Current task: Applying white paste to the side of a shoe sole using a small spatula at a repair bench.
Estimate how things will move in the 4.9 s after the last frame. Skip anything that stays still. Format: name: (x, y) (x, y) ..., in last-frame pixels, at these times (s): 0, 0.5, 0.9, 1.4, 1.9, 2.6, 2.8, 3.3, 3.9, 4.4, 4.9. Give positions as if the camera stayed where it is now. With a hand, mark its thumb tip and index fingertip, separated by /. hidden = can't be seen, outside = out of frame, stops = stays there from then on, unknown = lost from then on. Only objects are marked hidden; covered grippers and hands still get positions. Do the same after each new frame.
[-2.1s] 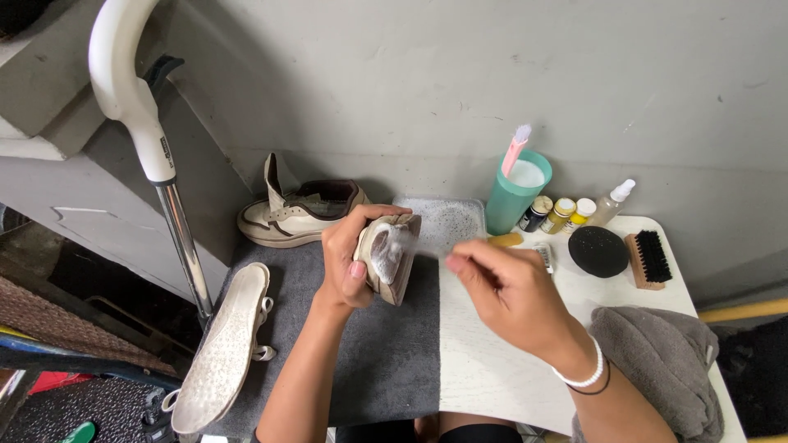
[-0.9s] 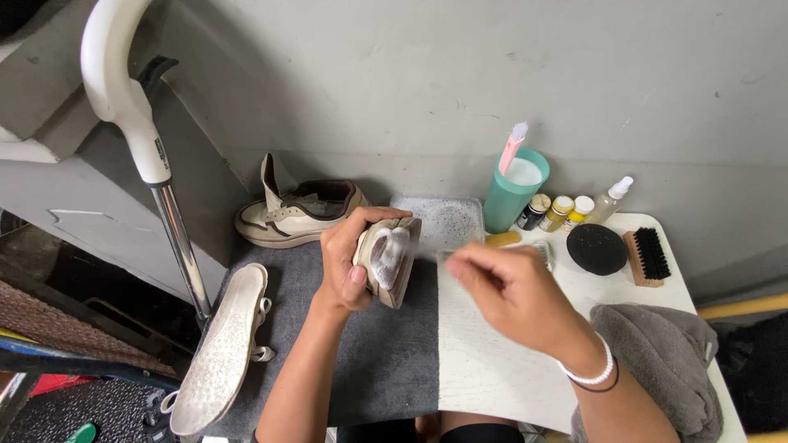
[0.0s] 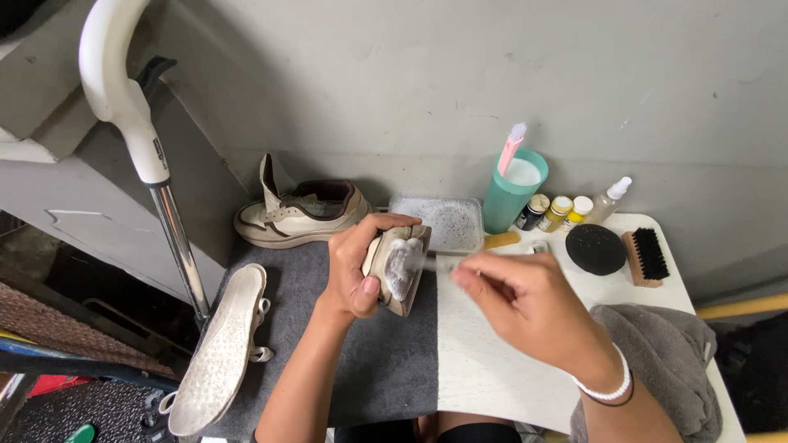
clear toothbrush: (441, 265) (443, 255) (439, 270) (440, 256) (443, 256) (437, 271) (440, 257) (430, 276) (442, 248) stops
right hand: (457, 280)/(456, 285) (460, 269)/(484, 295) (454, 284)/(457, 295) (459, 270)/(476, 292) (460, 269)/(479, 292) (452, 284)/(456, 297) (456, 271)/(477, 296) (447, 285)/(463, 307) (465, 259)/(461, 284) stops

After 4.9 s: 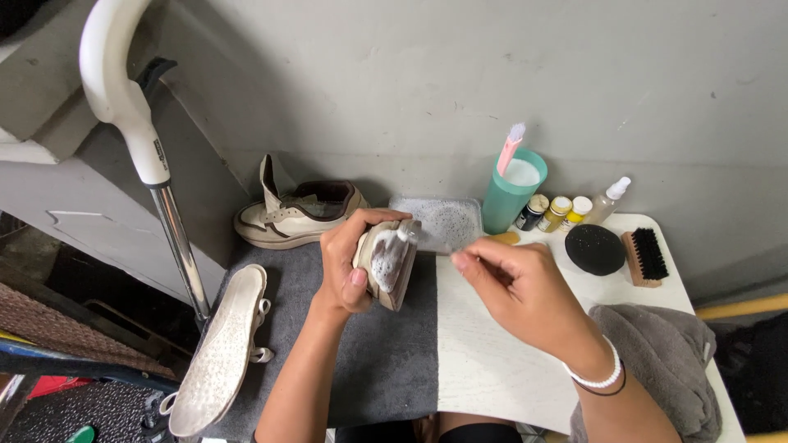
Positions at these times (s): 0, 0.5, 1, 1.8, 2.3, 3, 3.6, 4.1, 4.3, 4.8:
clear toothbrush: (443, 247) (442, 249) (438, 258) (426, 288) (426, 278) (431, 273) (433, 265) (431, 271) (433, 268) (437, 257)
right hand: (464, 259)/(461, 287) (455, 264)/(486, 295) (452, 276)/(451, 292) (447, 293)/(451, 314) (443, 286)/(458, 305) (452, 278)/(449, 302) (455, 271)/(447, 295) (447, 279)/(464, 299) (450, 279)/(468, 295) (455, 273)/(463, 293)

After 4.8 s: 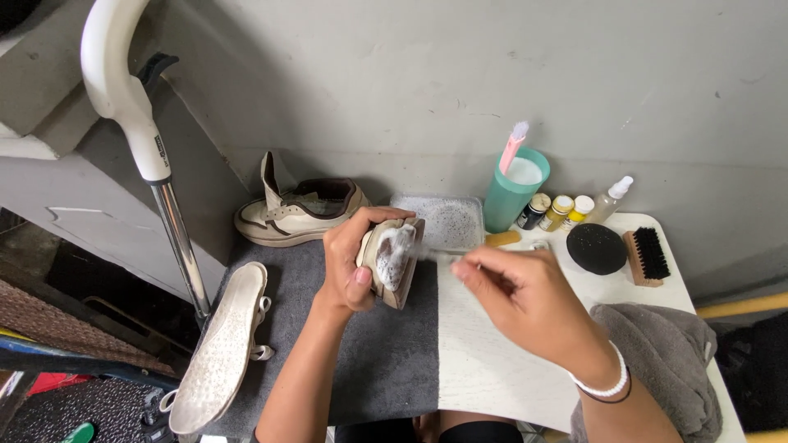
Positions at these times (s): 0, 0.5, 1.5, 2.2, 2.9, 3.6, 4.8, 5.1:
cream and brown sneaker: (392, 260) (392, 261) (390, 262) (390, 263) (390, 260) (382, 258) (392, 288) (391, 285)
clear toothbrush: (440, 256) (446, 245) (441, 265) (438, 273) (450, 250) (450, 247) (425, 302) (417, 308)
left hand: (367, 270)/(403, 222) (369, 271)/(402, 223) (367, 272)/(403, 221) (369, 271)/(404, 221) (367, 270)/(404, 220) (357, 263)/(398, 218) (368, 277)/(416, 245) (364, 273)/(414, 242)
right hand: (458, 272)/(465, 292) (462, 260)/(479, 281) (456, 276)/(474, 300) (458, 275)/(479, 297) (464, 266)/(490, 290) (478, 270)/(468, 254) (438, 346)/(430, 327) (429, 356)/(421, 344)

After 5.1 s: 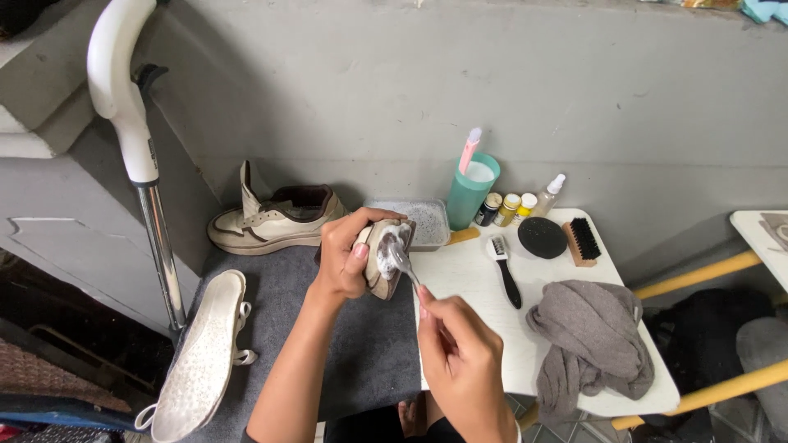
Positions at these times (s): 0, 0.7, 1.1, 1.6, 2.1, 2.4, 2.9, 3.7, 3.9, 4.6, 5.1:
cream and brown sneaker: (384, 257) (382, 253) (388, 254) (378, 247) (382, 251) (379, 252) (376, 248) (380, 249) (377, 248) (372, 246) (379, 248)
clear toothbrush: (410, 272) (406, 268) (410, 252) (401, 272) (404, 251) (399, 263) (394, 274) (397, 262) (398, 269) (397, 265) (399, 244)
left hand: (364, 243)/(399, 223) (360, 241)/(395, 219) (367, 242)/(402, 219) (353, 233)/(389, 215) (360, 239)/(395, 218) (356, 238)/(392, 218) (351, 230)/(389, 214) (357, 232)/(393, 215) (353, 232)/(389, 215) (345, 228)/(382, 212) (354, 233)/(390, 215)
right hand: (423, 311)/(416, 302) (411, 303)/(407, 301) (420, 291)/(412, 269) (414, 313)/(405, 298) (413, 290)/(406, 267) (407, 301)/(399, 290) (403, 311)/(397, 305) (409, 301)/(403, 278) (407, 310)/(400, 286) (404, 307)/(398, 298) (407, 281)/(401, 266)

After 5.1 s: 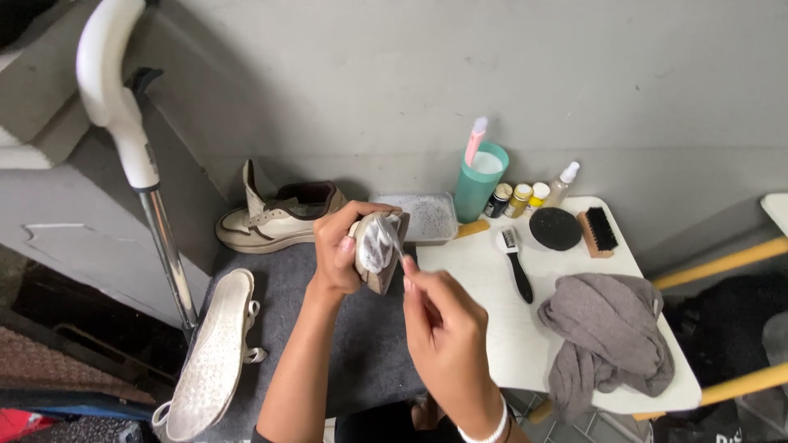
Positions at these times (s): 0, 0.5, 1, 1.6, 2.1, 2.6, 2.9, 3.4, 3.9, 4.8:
clear toothbrush: (399, 247) (408, 254) (408, 249) (401, 258) (398, 244) (393, 264) (397, 264) (398, 250) (399, 266) (402, 258)
right hand: (407, 285)/(401, 270) (415, 296)/(408, 283) (413, 291)/(404, 280) (411, 298)/(401, 286) (413, 281)/(402, 260) (407, 308)/(396, 288) (409, 307)/(400, 288) (411, 288)/(402, 267) (412, 308)/(402, 290) (413, 298)/(405, 277)

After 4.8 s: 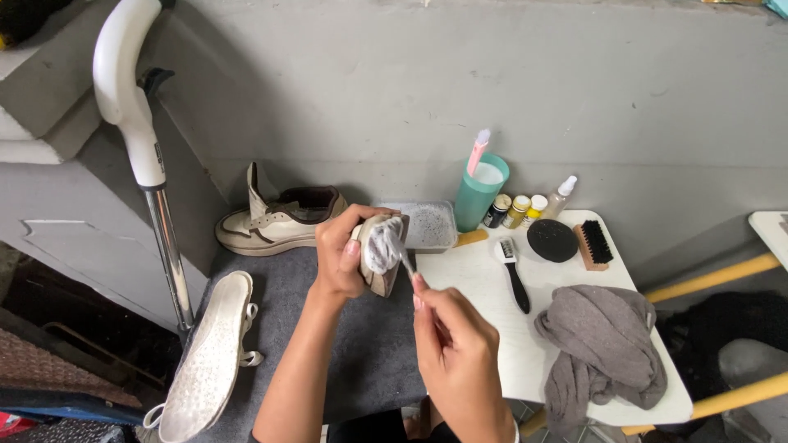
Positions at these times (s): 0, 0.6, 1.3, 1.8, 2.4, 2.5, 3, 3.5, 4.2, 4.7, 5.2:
clear toothbrush: (408, 265) (410, 267) (407, 269) (415, 257) (411, 259) (410, 264) (416, 258) (411, 266) (405, 268) (406, 263) (415, 240)
right hand: (418, 304)/(410, 283) (419, 306)/(410, 287) (418, 310)/(410, 287) (426, 298)/(417, 275) (424, 300)/(415, 277) (421, 305)/(413, 282) (426, 297)/(418, 277) (423, 306)/(414, 285) (414, 303)/(408, 300) (407, 295)/(408, 304) (424, 274)/(415, 269)

